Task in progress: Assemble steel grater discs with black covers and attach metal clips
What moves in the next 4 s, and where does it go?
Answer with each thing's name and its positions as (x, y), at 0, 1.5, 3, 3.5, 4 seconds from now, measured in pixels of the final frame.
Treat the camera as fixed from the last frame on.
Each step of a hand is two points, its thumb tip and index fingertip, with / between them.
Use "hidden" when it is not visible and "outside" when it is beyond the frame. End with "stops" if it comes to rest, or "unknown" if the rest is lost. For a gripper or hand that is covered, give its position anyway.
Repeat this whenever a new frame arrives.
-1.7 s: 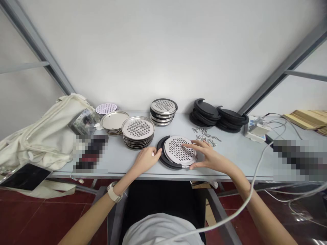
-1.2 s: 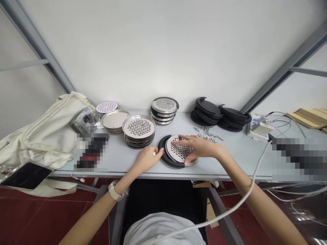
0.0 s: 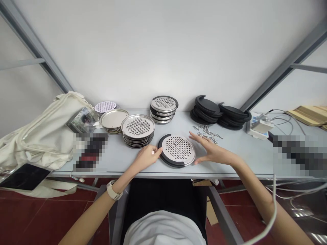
perforated steel grater disc: (178, 150) (178, 160) (173, 167) stops
round black cover: (172, 155) (176, 145) (173, 152) stops
small metal clip: hidden hidden (211, 133) (215, 130) (189, 162)
left hand: (163, 148)/(157, 159) (169, 152)/(166, 161) (186, 140)/(184, 139) (181, 134)/(176, 136) (176, 131)/(174, 134)
right hand: (194, 162)/(190, 132) (188, 140)/(189, 137) (211, 132)/(212, 134) (215, 129)/(216, 132) (193, 163)/(193, 161)

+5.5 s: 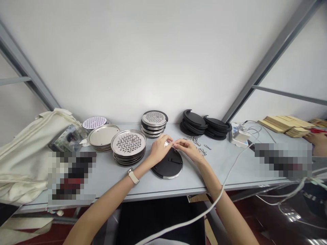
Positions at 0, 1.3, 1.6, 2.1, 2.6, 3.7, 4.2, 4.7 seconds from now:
small metal clip: (173, 144) (180, 140) (178, 142) (176, 151) stops
left hand: (173, 142)/(171, 142) (183, 164)/(179, 159) (179, 161)/(176, 157) (175, 154)/(174, 149) (175, 156)/(174, 151) (175, 157)/(177, 153) stops
right hand: (175, 145)/(174, 146) (181, 138)/(181, 144) (180, 140)/(180, 146) (178, 152)/(179, 158) (177, 153)/(178, 158) (178, 154)/(176, 158) (178, 154)/(178, 161) (178, 155)/(177, 161)

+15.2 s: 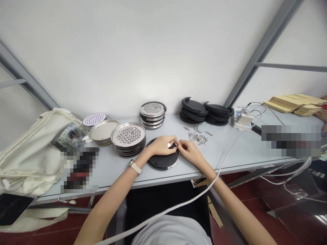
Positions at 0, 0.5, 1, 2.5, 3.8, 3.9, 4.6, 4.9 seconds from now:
round black cover: (163, 154) (163, 154) (162, 154) (160, 162) (158, 165) stops
small metal clip: (176, 144) (176, 144) (176, 144) (173, 150) stops
left hand: (175, 149)/(177, 145) (175, 148)/(176, 145) (176, 148)/(176, 145) (171, 155)/(169, 153) (170, 157)/(168, 155) stops
right hand: (177, 145)/(183, 151) (178, 144)/(182, 150) (177, 144)/(182, 150) (175, 150)/(171, 149) (174, 155)/(169, 151) stops

